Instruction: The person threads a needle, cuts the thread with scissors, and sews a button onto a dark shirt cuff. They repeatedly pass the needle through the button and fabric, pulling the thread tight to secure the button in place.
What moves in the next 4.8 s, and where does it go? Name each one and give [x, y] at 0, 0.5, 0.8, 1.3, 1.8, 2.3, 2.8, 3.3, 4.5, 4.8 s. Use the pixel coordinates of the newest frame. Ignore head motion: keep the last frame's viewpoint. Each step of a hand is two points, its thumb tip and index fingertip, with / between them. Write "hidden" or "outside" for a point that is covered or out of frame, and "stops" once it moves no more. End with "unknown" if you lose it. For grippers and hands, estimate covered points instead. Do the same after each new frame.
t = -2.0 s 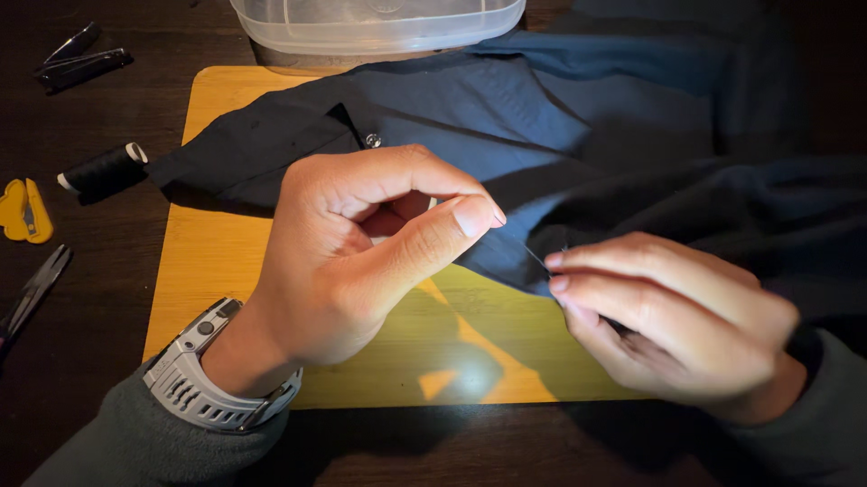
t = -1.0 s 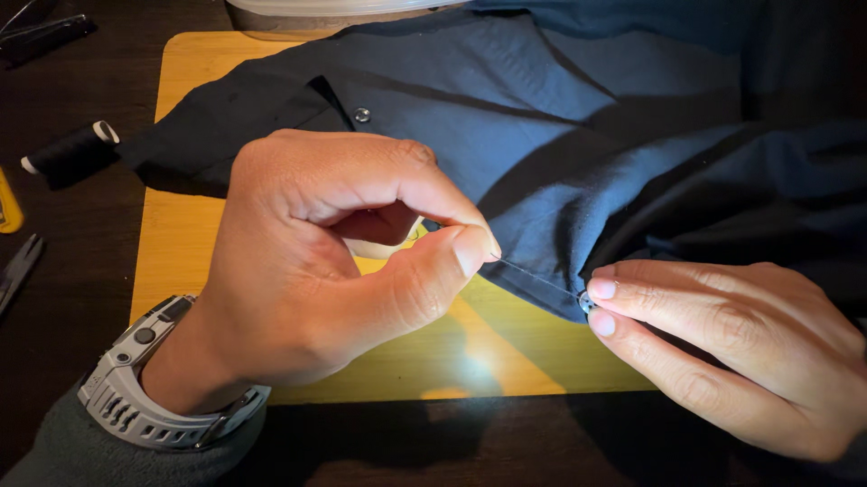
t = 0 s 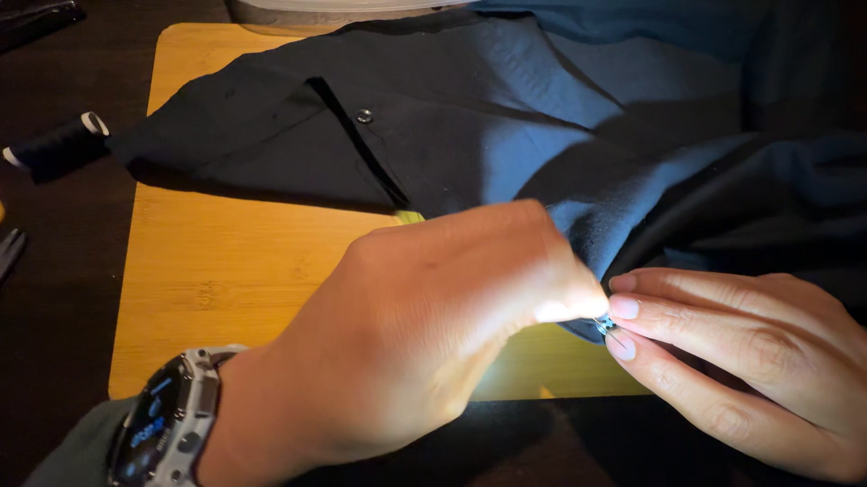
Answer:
dark shirt: [545, 146] [535, 149] [537, 152] [539, 153] [550, 160] [555, 161] [557, 160] [561, 164] [554, 164] [553, 164]
small dark button: [606, 325] hidden hidden hidden [575, 316] [578, 319] [582, 321] [586, 333] [582, 310] [603, 303]
sewing needle with black thread: [601, 314] hidden hidden hidden [573, 313] [583, 317] [588, 311] [589, 326] [589, 297] [605, 285]
left hand: [557, 306]/[590, 306] [567, 314]/[575, 297] [570, 309]/[569, 303] [591, 339]/[569, 334] [541, 300]/[574, 294] [537, 298]/[575, 297] [548, 294]/[582, 297] [559, 305]/[586, 309] [564, 302]/[567, 287] [574, 343]/[586, 301]
right hand: [633, 369]/[613, 341] [639, 369]/[608, 337] [638, 361]/[606, 337] [622, 343]/[606, 326] [596, 300]/[604, 296] [601, 310]/[606, 294] [613, 316]/[610, 297] [618, 333]/[611, 316] [616, 303]/[617, 287] [632, 289]/[639, 271]

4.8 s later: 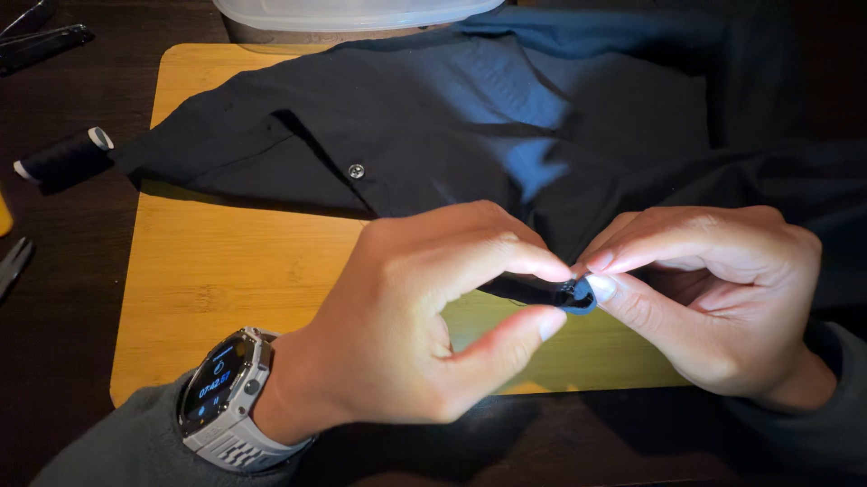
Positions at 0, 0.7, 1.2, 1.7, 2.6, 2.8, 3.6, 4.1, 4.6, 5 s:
dark shirt: [526, 162] [520, 155] [515, 152] [515, 153] [514, 154] [515, 152] [520, 149] [524, 152] [531, 153] [529, 144]
small dark button: [576, 289] [598, 255] [593, 241] [574, 259] [576, 260] [574, 267] [613, 220] [590, 238] [601, 231] hidden
sewing needle with black thread: [577, 273] [589, 289] [575, 277] [579, 254] [573, 288] [565, 298] [572, 390] hidden hidden hidden
left hand: [546, 319]/[555, 281] [498, 268]/[513, 217] [546, 332]/[536, 317] [561, 299]/[554, 287] [568, 309]/[558, 302] [564, 321]/[549, 333] [526, 442]/[518, 419] [580, 325]/[573, 289] [573, 310]/[540, 271] [553, 262]/[536, 247]
right hand: [601, 276]/[606, 259] [607, 276]/[640, 245] [603, 263]/[672, 219] [577, 266]/[630, 259] [580, 295]/[637, 260] [581, 299]/[638, 265] [614, 214]/[639, 212] [600, 247]/[666, 221] [613, 241]/[681, 201] [586, 252]/[623, 211]

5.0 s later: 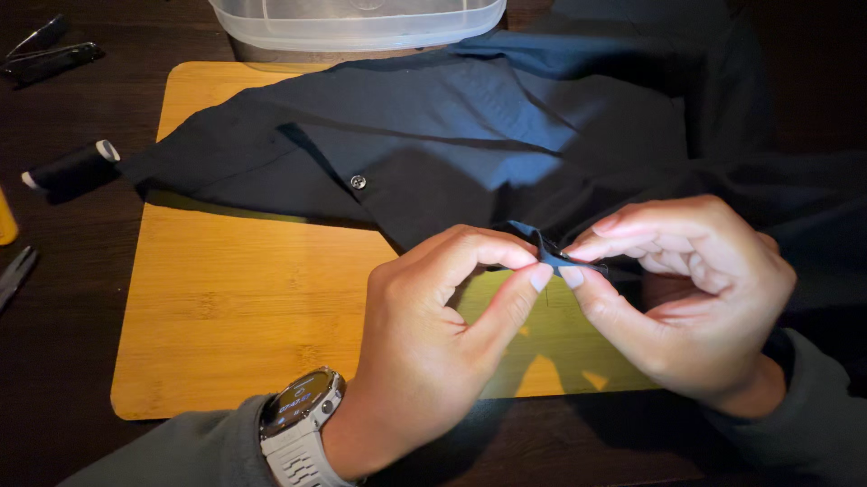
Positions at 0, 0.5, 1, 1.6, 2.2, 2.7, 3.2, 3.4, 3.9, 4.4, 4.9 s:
small dark button: hidden hidden hidden [570, 259] [594, 266] [575, 278] [581, 274] [584, 271] [576, 267] [606, 241] [606, 238]
left hand: [544, 275]/[528, 260] [529, 271]/[514, 264] [516, 267]/[520, 226] [527, 301]/[525, 302] [552, 355]/[562, 343] [553, 306]/[543, 292] [543, 304]/[537, 297] [530, 306]/[524, 300] [520, 301]/[522, 285] [508, 290]/[506, 287] [509, 287]/[515, 282]
right hand: [577, 265]/[611, 226] [573, 265]/[586, 224] [577, 254]/[593, 230] [579, 263]/[602, 261] [594, 272]/[629, 268] [577, 276]/[617, 281] [585, 274]/[622, 273] [580, 276]/[617, 271] [576, 288]/[596, 272] [618, 255]/[628, 250] [600, 260]/[625, 240]

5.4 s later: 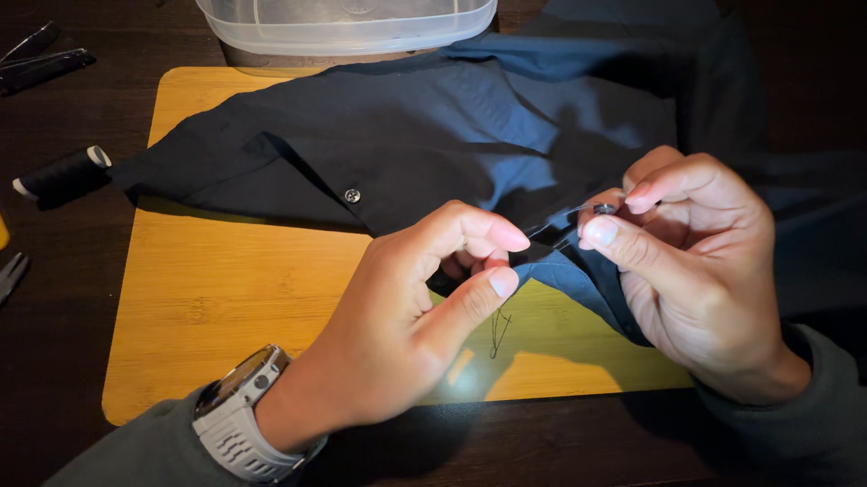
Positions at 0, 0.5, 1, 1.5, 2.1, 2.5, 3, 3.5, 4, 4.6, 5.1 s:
small dark button: [604, 210] [575, 220] [549, 230] stops
left hand: [508, 283]/[515, 252] [501, 277]/[523, 256] [488, 265]/[509, 243] [484, 266]/[505, 243] [497, 259]/[505, 267] [502, 257]/[500, 255] [492, 266]/[485, 274] [503, 278]/[501, 282] [498, 289]/[506, 263] [513, 279]/[512, 265] [516, 273]/[512, 259]
right hand: [606, 231]/[632, 213] [608, 206]/[631, 213] [593, 243]/[547, 242] [540, 260]/[564, 248] [553, 234]/[566, 233] [590, 204]/[605, 208] [625, 248]/[630, 241] [561, 277]/[574, 261] [527, 284]/[543, 268] [534, 273]/[548, 262] [557, 270]/[562, 262]

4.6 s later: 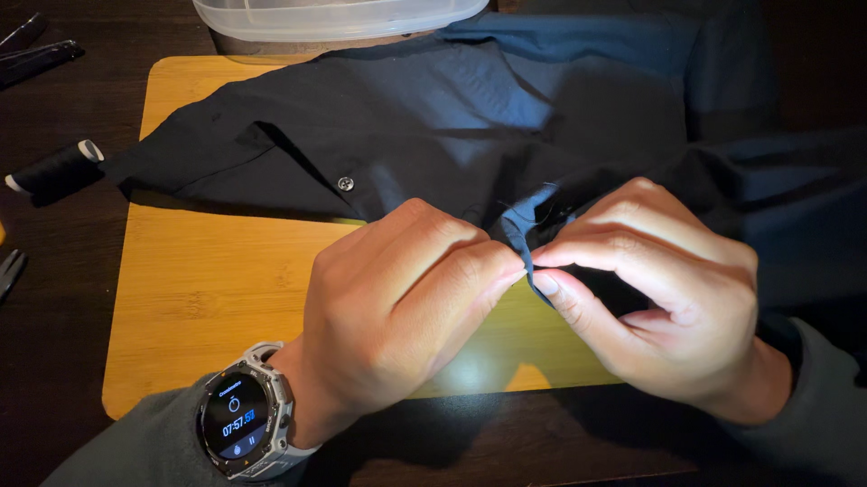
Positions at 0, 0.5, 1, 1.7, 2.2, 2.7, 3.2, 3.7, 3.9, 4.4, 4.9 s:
left hand: [510, 273]/[509, 259] [513, 266]/[508, 252] [519, 265]/[507, 258] [523, 269]/[512, 257] [520, 270]/[508, 258] [525, 272]/[512, 261] [502, 277]/[509, 268] [506, 272]/[498, 266] [511, 275]/[502, 265] [507, 273]/[496, 272] [511, 285]/[513, 276]
right hand: [532, 265]/[547, 253] [556, 260]/[561, 253] [535, 263]/[546, 248] [552, 260]/[558, 250] [541, 265]/[550, 242] [546, 261]/[556, 250] [599, 240]/[597, 242] [612, 280]/[570, 232] [548, 288]/[553, 232] [543, 262]/[545, 256] [543, 250]/[554, 250]

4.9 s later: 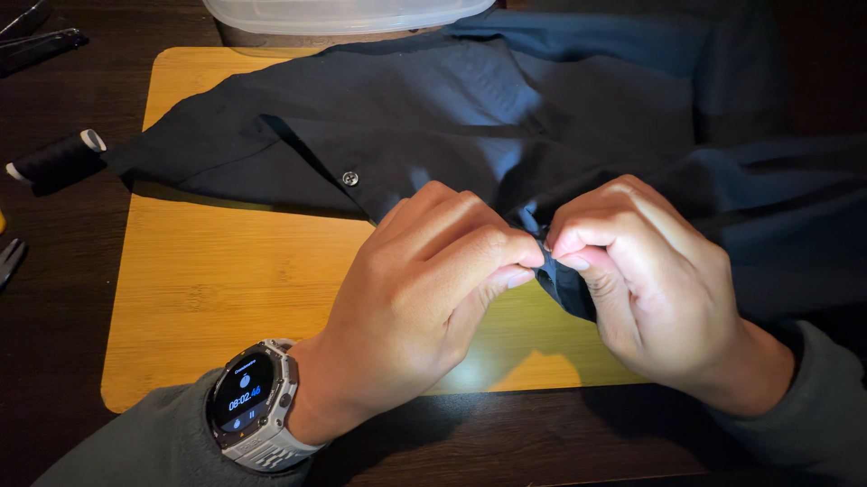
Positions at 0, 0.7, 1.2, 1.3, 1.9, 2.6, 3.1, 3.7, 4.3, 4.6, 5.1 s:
left hand: [522, 276]/[526, 266] [533, 286]/[548, 274] [521, 279]/[554, 270] [522, 279]/[547, 275] [524, 278]/[526, 269] [530, 304]/[563, 283] [527, 301]/[531, 277] [526, 289]/[539, 271] [534, 297]/[531, 291] [534, 303]/[535, 289] [534, 291]/[535, 281]
right hand: [554, 242]/[565, 242] [561, 243]/[567, 250] [567, 246]/[571, 250] [566, 252]/[569, 254] [547, 270]/[550, 257] [549, 269]/[553, 265] [564, 271]/[562, 268] [557, 272]/[561, 264] [557, 286]/[556, 283] [562, 293]/[547, 300] [563, 287]/[553, 294]

